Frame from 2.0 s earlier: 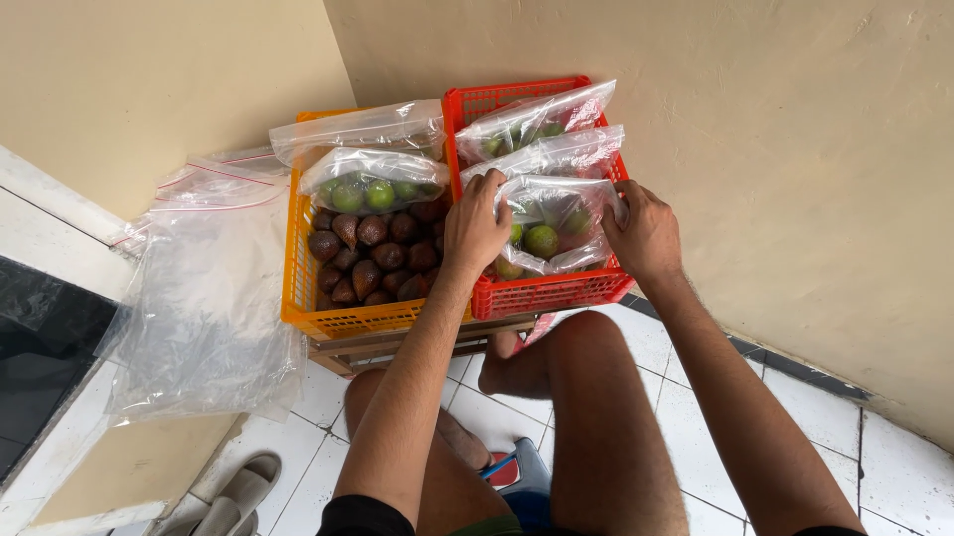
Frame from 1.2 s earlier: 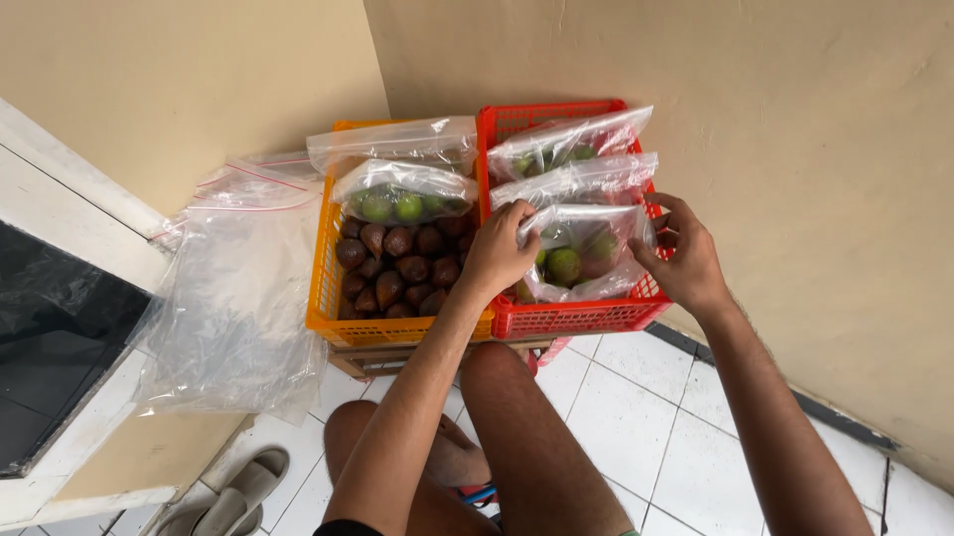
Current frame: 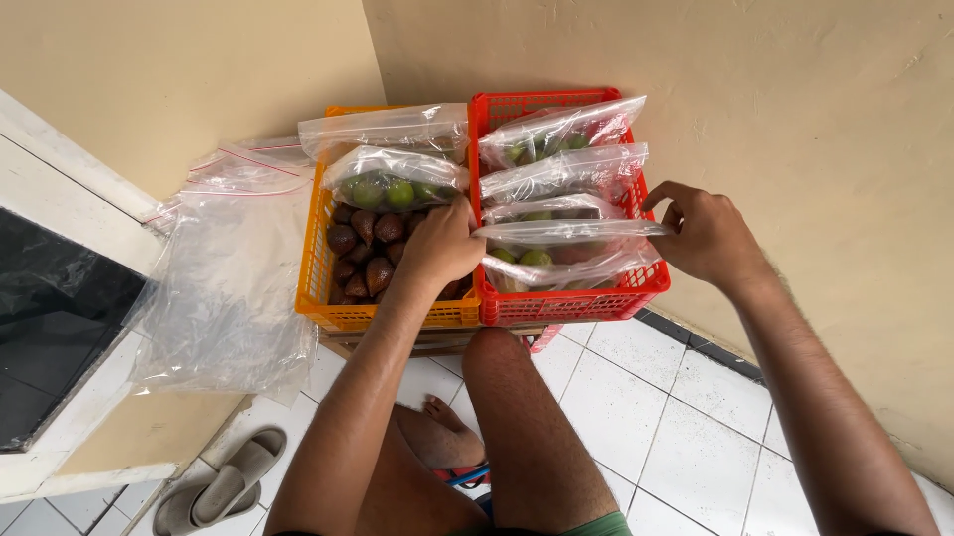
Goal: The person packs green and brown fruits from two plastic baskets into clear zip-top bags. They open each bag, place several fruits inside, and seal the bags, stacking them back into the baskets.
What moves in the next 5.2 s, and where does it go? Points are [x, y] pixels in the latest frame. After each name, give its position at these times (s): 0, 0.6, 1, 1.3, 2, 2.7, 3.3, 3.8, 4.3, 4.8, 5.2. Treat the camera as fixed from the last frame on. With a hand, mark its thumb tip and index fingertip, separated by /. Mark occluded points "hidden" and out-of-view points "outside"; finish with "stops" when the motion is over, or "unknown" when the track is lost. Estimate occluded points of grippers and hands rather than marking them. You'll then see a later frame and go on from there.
clear zip-top bag of green fruits: [563, 256] [567, 252] [576, 251] [573, 249] [586, 232] [586, 246] [573, 236] [568, 246] [579, 235] stops
left hand: [481, 248]/[475, 239] [469, 227]/[459, 232] [502, 235]/[507, 222] [476, 220]/[466, 211] [525, 253]/[509, 216] [468, 194]/[481, 192] [445, 208]/[485, 211] [441, 211]/[469, 218] [472, 217]/[465, 216] [468, 212]/[465, 210] [469, 202]/[470, 198]
right hand: [665, 238]/[645, 213] [680, 227]/[658, 201] [661, 234]/[642, 219] [671, 218]/[672, 195] [668, 222]/[673, 166] [741, 213]/[707, 175] [766, 179]/[763, 166] [699, 207]/[695, 195] [733, 199]/[753, 178] [746, 195]/[770, 188] [739, 190]/[734, 180]

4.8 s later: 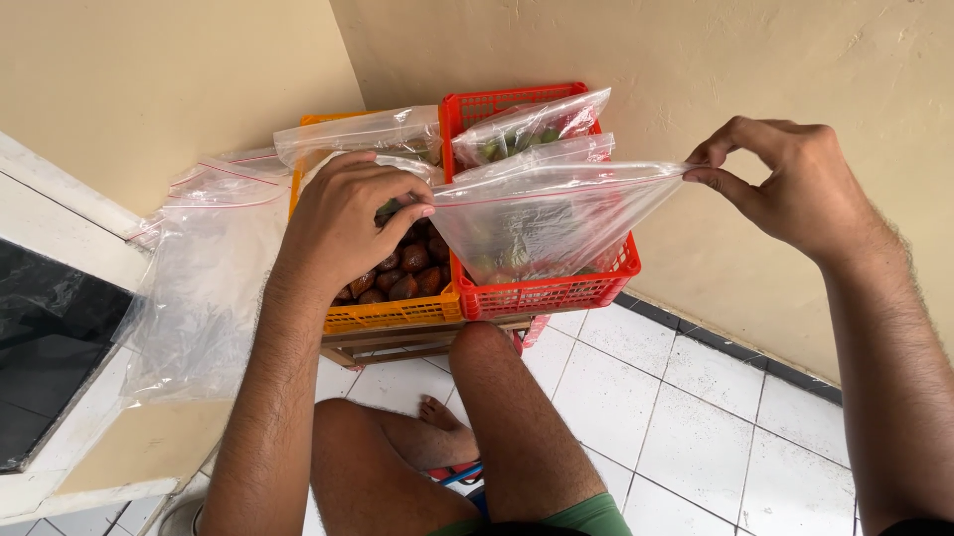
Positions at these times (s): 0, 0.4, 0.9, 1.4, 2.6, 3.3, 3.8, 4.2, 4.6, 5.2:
clear zip-top bag of green fruits: [540, 223] [537, 227] [553, 235] [554, 236] [553, 239] [547, 241] [525, 247] [532, 246] [535, 246] [542, 249]
left hand: [426, 207]/[424, 205] [426, 197]/[427, 193] [446, 218]/[454, 213] [453, 221]/[457, 218] [455, 217]/[459, 216] [467, 222]/[470, 205] [472, 218]/[477, 214] [484, 219]/[488, 212] [501, 220]/[501, 214] [506, 221]/[507, 221]
right hand: [690, 175]/[712, 167] [685, 171]/[679, 162] [472, 243]/[468, 164] [479, 219]/[478, 210] [471, 216]/[474, 213] [492, 213]/[496, 211] [506, 217]/[508, 209] [526, 213]/[528, 208] [537, 219]/[539, 214] [563, 218]/[565, 214]

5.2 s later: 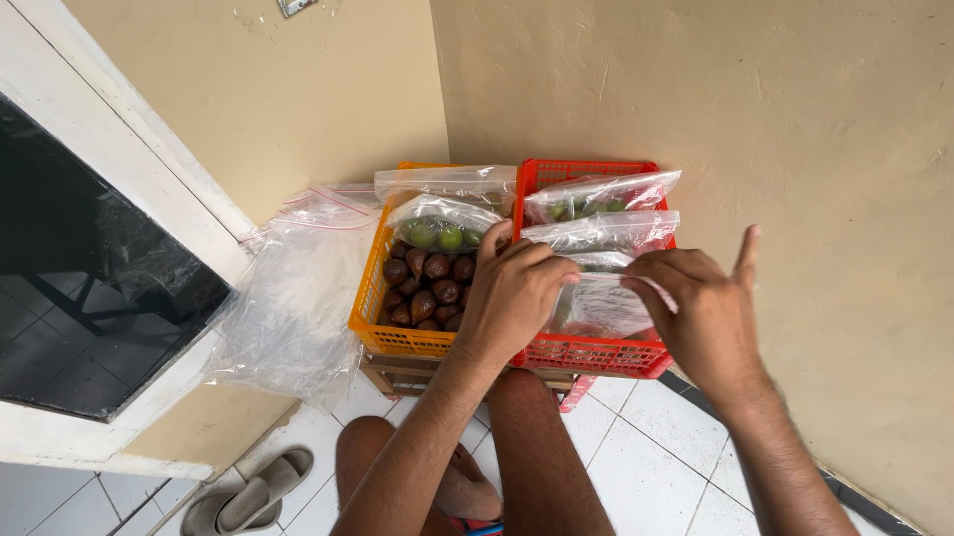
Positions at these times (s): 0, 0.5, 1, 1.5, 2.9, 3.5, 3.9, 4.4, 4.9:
clear zip-top bag of green fruits: [602, 305] [601, 304] [603, 302] [620, 297] [579, 302] [609, 297] [614, 298] [612, 301] [601, 292]
left hand: [572, 275]/[573, 275] [557, 266]/[560, 277] [552, 268]/[556, 278] [563, 273]/[563, 272] [606, 305]/[610, 307] [563, 261]/[566, 264] [560, 265]/[562, 267] [554, 273]/[558, 268] [508, 262]/[495, 245]
right hand: [626, 280]/[629, 276] [686, 278]/[692, 276] [708, 277]/[712, 276] [625, 331]/[727, 240] [571, 312]/[599, 278] [642, 309]/[707, 280] [694, 280]/[706, 269] [711, 285]/[727, 277] [718, 272]/[738, 260]

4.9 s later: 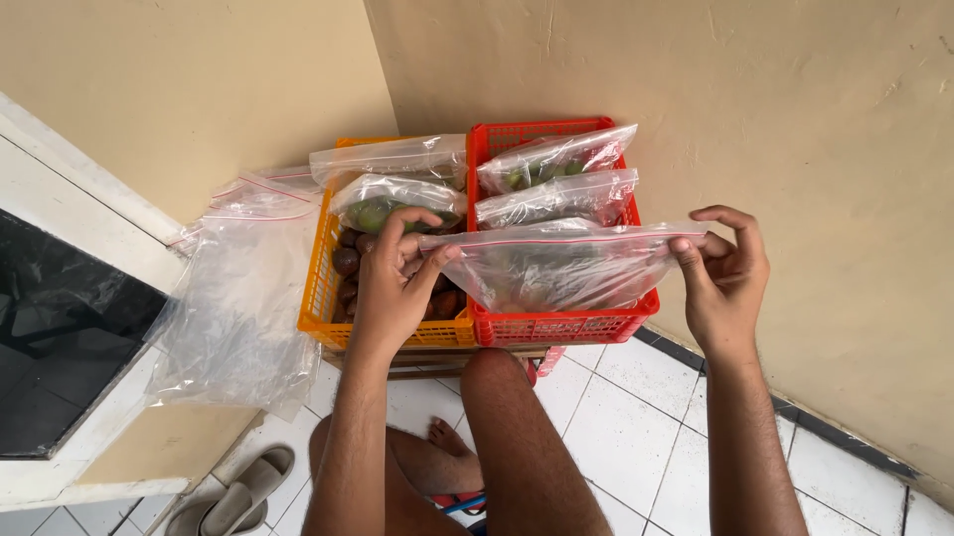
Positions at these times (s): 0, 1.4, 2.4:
left hand: [455, 248]/[439, 230] [442, 254]/[460, 254] [463, 282]/[466, 268]
right hand: [677, 236]/[698, 222] [675, 244]/[664, 239] [628, 271]/[641, 243]

